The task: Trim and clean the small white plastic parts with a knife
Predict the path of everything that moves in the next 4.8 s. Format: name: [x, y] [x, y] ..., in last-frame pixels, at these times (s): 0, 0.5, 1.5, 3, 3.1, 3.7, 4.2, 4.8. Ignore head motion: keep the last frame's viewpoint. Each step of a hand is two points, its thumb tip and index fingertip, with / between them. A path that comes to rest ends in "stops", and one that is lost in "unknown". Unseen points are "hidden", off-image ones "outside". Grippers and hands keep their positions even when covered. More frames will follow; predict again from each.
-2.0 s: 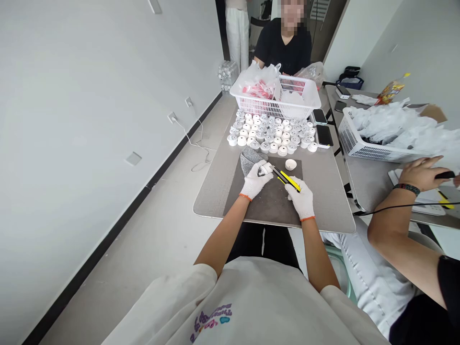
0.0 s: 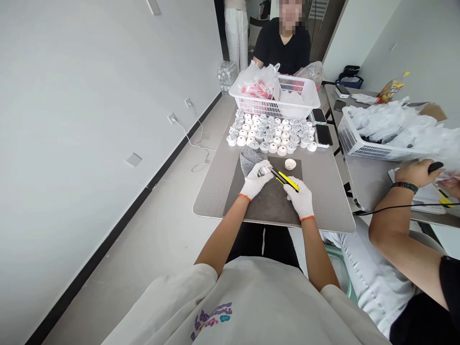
left hand: [273, 174]/[269, 164] [271, 176]/[268, 164] [271, 173]/[268, 164] [267, 175]/[269, 164] [268, 176]/[269, 164] [263, 177]/[264, 160] stops
right hand: [286, 185]/[287, 178] [285, 186]/[287, 178] [342, 158]/[331, 163] [284, 187]/[285, 179] stops

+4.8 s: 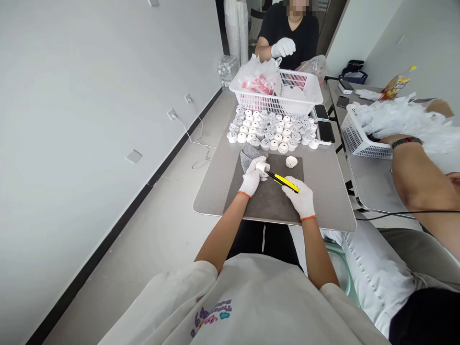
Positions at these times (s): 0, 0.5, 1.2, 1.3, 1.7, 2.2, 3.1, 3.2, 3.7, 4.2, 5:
left hand: [262, 175]/[265, 158] [263, 175]/[265, 157] [263, 174]/[264, 157] [263, 174]/[264, 157] [264, 175]/[264, 158] [263, 175]/[264, 159] [264, 174]/[262, 156] [264, 173]/[262, 157] [264, 163]/[265, 162] stops

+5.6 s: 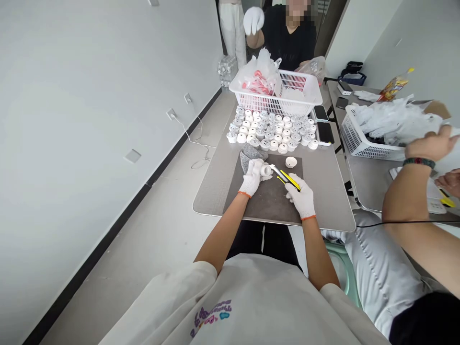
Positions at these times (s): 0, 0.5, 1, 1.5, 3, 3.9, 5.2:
left hand: [260, 161]/[263, 162] [258, 160]/[263, 159] [271, 167]/[262, 161] [264, 164]/[263, 169] [268, 178]/[263, 166] [269, 186]/[269, 170] [269, 182]/[266, 169]

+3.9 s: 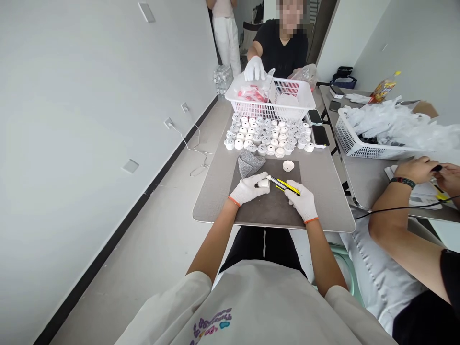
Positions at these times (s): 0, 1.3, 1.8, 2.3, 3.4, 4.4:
left hand: [268, 190]/[267, 174] [267, 187]/[264, 174] [268, 189]/[266, 179] [265, 184]/[261, 171] [258, 182]/[263, 170] [267, 185]/[264, 175]
right hand: [284, 192]/[284, 182] [288, 191]/[291, 179] [293, 184]/[296, 172] [285, 193]/[286, 182] [436, 168]/[436, 165] [400, 152]/[386, 154]

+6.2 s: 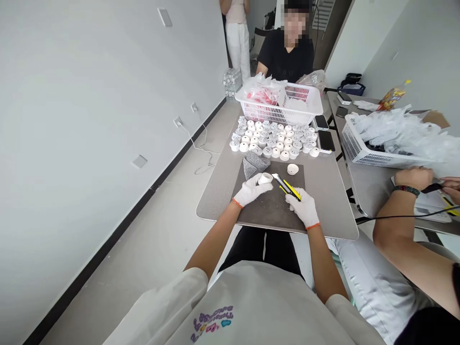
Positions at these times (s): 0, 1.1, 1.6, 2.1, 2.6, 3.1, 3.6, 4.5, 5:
left hand: [271, 186]/[270, 180] [266, 177]/[267, 179] unknown

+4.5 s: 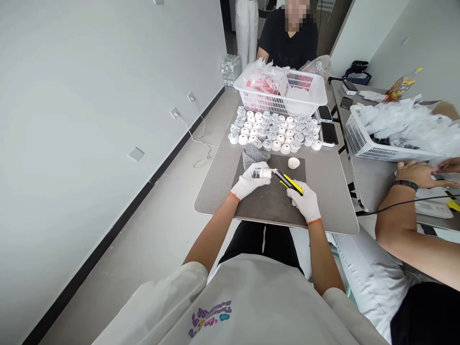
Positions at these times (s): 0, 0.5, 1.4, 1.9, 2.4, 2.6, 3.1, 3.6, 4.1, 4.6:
left hand: [270, 180]/[267, 166] [269, 181]/[267, 165] [268, 177]/[266, 165] [267, 170]/[266, 168] [268, 180]/[267, 166] [270, 176]/[267, 168] [269, 172]/[267, 169] [270, 178]/[269, 167] stops

